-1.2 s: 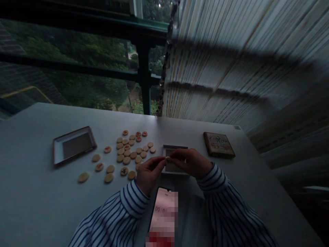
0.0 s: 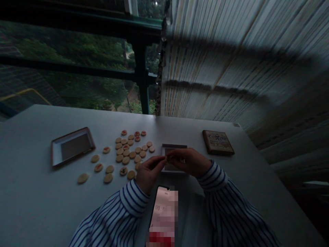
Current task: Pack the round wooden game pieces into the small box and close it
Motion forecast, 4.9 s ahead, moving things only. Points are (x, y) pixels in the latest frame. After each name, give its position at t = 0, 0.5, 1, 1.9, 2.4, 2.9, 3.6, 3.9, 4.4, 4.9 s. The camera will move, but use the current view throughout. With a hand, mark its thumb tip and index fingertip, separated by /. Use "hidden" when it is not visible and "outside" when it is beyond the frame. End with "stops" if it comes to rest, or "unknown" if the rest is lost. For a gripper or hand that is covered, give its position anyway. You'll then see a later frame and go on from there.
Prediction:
round wooden game piece: (167, 158) (167, 158) (178, 155) (185, 163) (184, 166) stops
left hand: (166, 162)/(166, 158) (167, 162)/(167, 158) (169, 170)/(172, 165) (169, 172)/(170, 171) stops
right hand: (172, 162)/(166, 159) (171, 166)/(168, 161) (181, 160)/(177, 156) (186, 167)/(185, 166) (185, 168)/(185, 167) (187, 165)/(184, 163) (188, 169)/(184, 168) stops

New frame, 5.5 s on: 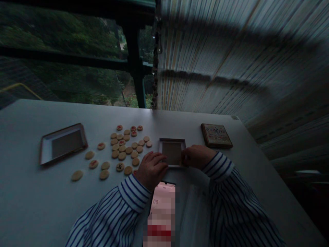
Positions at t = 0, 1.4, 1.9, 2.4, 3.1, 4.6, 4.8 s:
left hand: (167, 166)/(168, 166) (166, 167)/(169, 162) (166, 166)/(167, 165) (164, 163)/(166, 158) (123, 161)/(125, 156) (129, 173)/(132, 167) (129, 172)/(132, 167)
right hand: (186, 163)/(184, 162) (186, 152)/(184, 152) (186, 153)/(184, 152) (183, 150)/(181, 147) (172, 149)/(171, 150) (138, 168)/(139, 166) (139, 168)/(138, 166)

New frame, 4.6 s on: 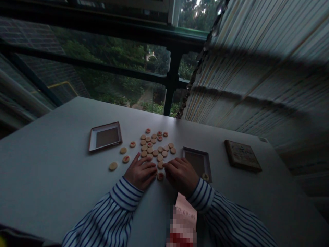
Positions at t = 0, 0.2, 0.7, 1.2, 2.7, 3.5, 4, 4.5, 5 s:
round wooden game piece: hidden hidden (155, 166) (153, 162) (152, 159) (149, 159) (148, 160) (152, 165) (150, 171)
left hand: (155, 174)/(158, 170) (155, 174)/(158, 170) (153, 169)/(156, 163) (151, 166)/(153, 160) (151, 162)/(152, 157) (149, 162)/(150, 156) (149, 162)/(150, 157) (151, 165)/(153, 160) (135, 153)/(136, 150)
right hand: (166, 172)/(165, 170) (166, 172)/(165, 169) (167, 171)/(165, 169) (166, 171)/(164, 168) (179, 187)/(170, 173) (179, 187)/(172, 173) (163, 168)/(159, 160) (154, 171)/(153, 167) (154, 173)/(153, 172)

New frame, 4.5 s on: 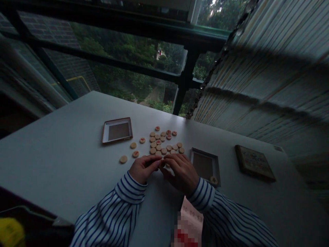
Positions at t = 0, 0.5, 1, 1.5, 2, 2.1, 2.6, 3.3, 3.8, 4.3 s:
round wooden game piece: (162, 162) (160, 168) (159, 173) stops
left hand: (161, 162)/(162, 158) (146, 149)/(147, 146) (144, 148)/(144, 145) (149, 152)/(149, 149) (157, 160)/(161, 156) (157, 160)/(161, 156) (159, 161)/(162, 157) (164, 167)/(165, 158) stops
right hand: (164, 168)/(163, 164) (164, 171)/(162, 169) (162, 174)/(161, 173) (169, 165)/(170, 165) (168, 163)/(172, 163) (168, 163)/(172, 163) (170, 163)/(172, 162) (168, 161)/(167, 162) (168, 161)/(167, 161) (168, 163)/(166, 156)

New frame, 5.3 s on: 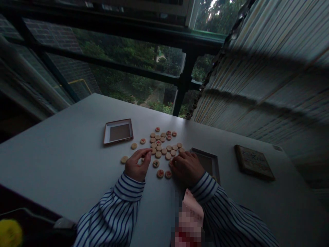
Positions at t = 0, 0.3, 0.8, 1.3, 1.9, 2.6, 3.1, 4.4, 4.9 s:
round wooden game piece: hidden (143, 166) (143, 166) (143, 166) (142, 163) (140, 161) (141, 162) (145, 168) (145, 172)
left hand: (150, 153)/(152, 150) (141, 154)/(142, 150) (143, 167)/(143, 160) (145, 168)/(144, 162) (142, 166)/(142, 161) (139, 165)/(139, 159) (138, 164)/(140, 160) (144, 169)/(145, 164) (138, 165)/(139, 161)
right hand: (172, 163)/(175, 163) (172, 163)/(174, 159) (162, 166)/(161, 162) (156, 165)/(151, 163) (157, 165)/(154, 163) (156, 166)/(153, 164) (156, 167)/(152, 165) (148, 174)/(145, 168) (149, 174)/(148, 171)

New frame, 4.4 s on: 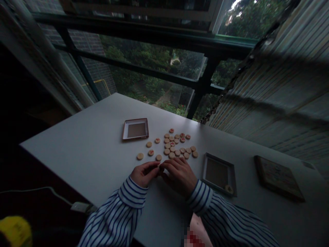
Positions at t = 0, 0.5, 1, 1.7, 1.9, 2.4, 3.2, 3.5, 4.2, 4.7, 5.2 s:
left hand: (160, 168)/(160, 163) (154, 163)/(154, 159) (156, 152)/(159, 150) (159, 160)/(160, 157) (159, 160)/(161, 157) (159, 157)/(161, 153) (158, 153)/(159, 150) (159, 154)/(159, 151) (162, 158)/(163, 154) (141, 148)/(142, 146) (139, 155)/(140, 151)
right hand: (163, 173)/(160, 167) (162, 173)/(161, 171) (163, 174)/(161, 172) (167, 170)/(167, 168) (167, 170)/(167, 169) (169, 169)/(167, 167) (169, 168)/(167, 165) (169, 165)/(166, 159) (165, 165)/(162, 161) (165, 161)/(164, 159) (162, 163)/(160, 161)

